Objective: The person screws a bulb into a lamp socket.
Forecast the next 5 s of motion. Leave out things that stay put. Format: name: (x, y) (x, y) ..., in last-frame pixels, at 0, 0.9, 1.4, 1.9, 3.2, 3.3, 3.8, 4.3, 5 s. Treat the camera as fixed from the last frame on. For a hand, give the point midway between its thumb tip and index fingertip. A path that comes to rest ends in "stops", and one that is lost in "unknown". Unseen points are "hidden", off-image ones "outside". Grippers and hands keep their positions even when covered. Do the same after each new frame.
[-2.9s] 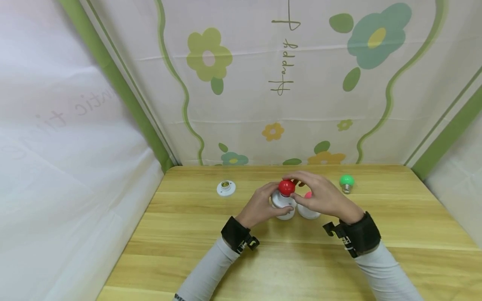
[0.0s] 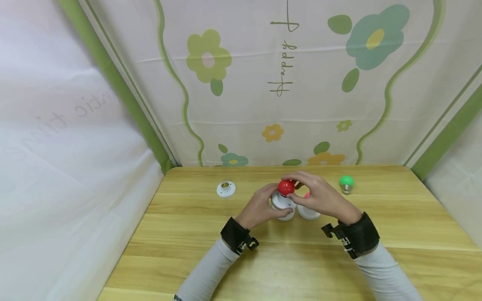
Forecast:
red light bulb: (285, 188) (286, 189) (286, 189) (288, 191) (274, 188) (273, 188) (264, 189) (261, 193) (259, 197)
white lamp socket: (282, 201) (282, 202) (282, 202) (283, 203) (273, 199) (272, 200) (265, 199) (261, 203) (260, 207)
left hand: (292, 201) (292, 201) (291, 201) (293, 202) (281, 199) (279, 199) (270, 198) (266, 202) (265, 205)

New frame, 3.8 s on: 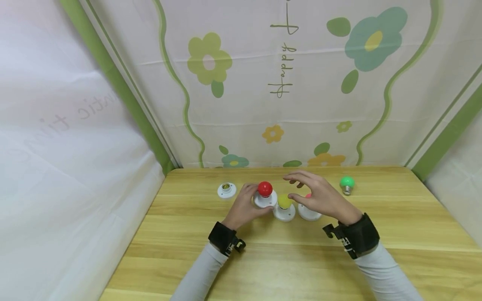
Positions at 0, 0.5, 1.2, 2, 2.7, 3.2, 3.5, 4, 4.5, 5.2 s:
red light bulb: (264, 190) (261, 194) (260, 198) stops
white lamp socket: (265, 200) (262, 204) (261, 207) stops
left hand: (271, 199) (267, 203) (265, 206) (264, 207) (258, 197) (240, 185) (234, 184) (230, 188) stops
right hand: (287, 190) (289, 189) (289, 191) (289, 194) (295, 191) (311, 183) (321, 182) (334, 180) (342, 179) (344, 182)

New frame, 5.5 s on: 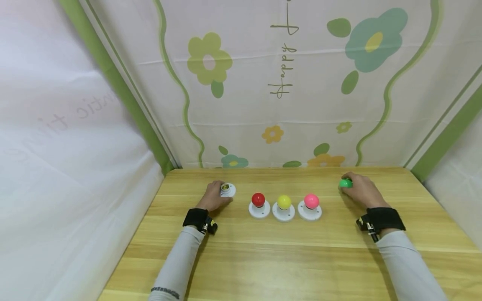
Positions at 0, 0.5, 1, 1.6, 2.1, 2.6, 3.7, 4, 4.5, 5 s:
green light bulb: (346, 183) (345, 182) (341, 180) (335, 177) (331, 174) (324, 174) (313, 174) (311, 174) (307, 175) (304, 174)
white lamp socket: (227, 190) (228, 190) (229, 190) (230, 188) (232, 187) (234, 186) (243, 187) (247, 188) (253, 190) (264, 191)
left hand: (228, 192) (229, 192) (230, 192) (232, 189) (234, 188) (237, 187) (248, 188) (251, 189) (259, 192) (270, 194)
right hand: (344, 183) (344, 182) (339, 180) (334, 176) (327, 174) (322, 174) (312, 175) (310, 176) (304, 177) (301, 177)

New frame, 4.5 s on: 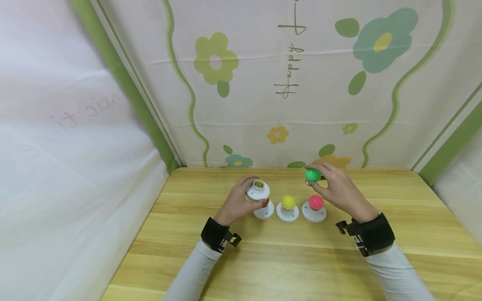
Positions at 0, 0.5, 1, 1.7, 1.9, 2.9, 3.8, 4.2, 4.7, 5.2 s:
green light bulb: (313, 176) (309, 175) (306, 177) (298, 179) (295, 180) (289, 185) stops
white lamp socket: (258, 190) (269, 192) (277, 194) (280, 196) (281, 196) (283, 199) stops
left hand: (263, 192) (274, 194) (282, 197) (286, 198) (288, 198) (292, 199) stops
right hand: (309, 178) (306, 178) (303, 180) (295, 182) (293, 182) (287, 187) (287, 184) (290, 186) (289, 189) (289, 191)

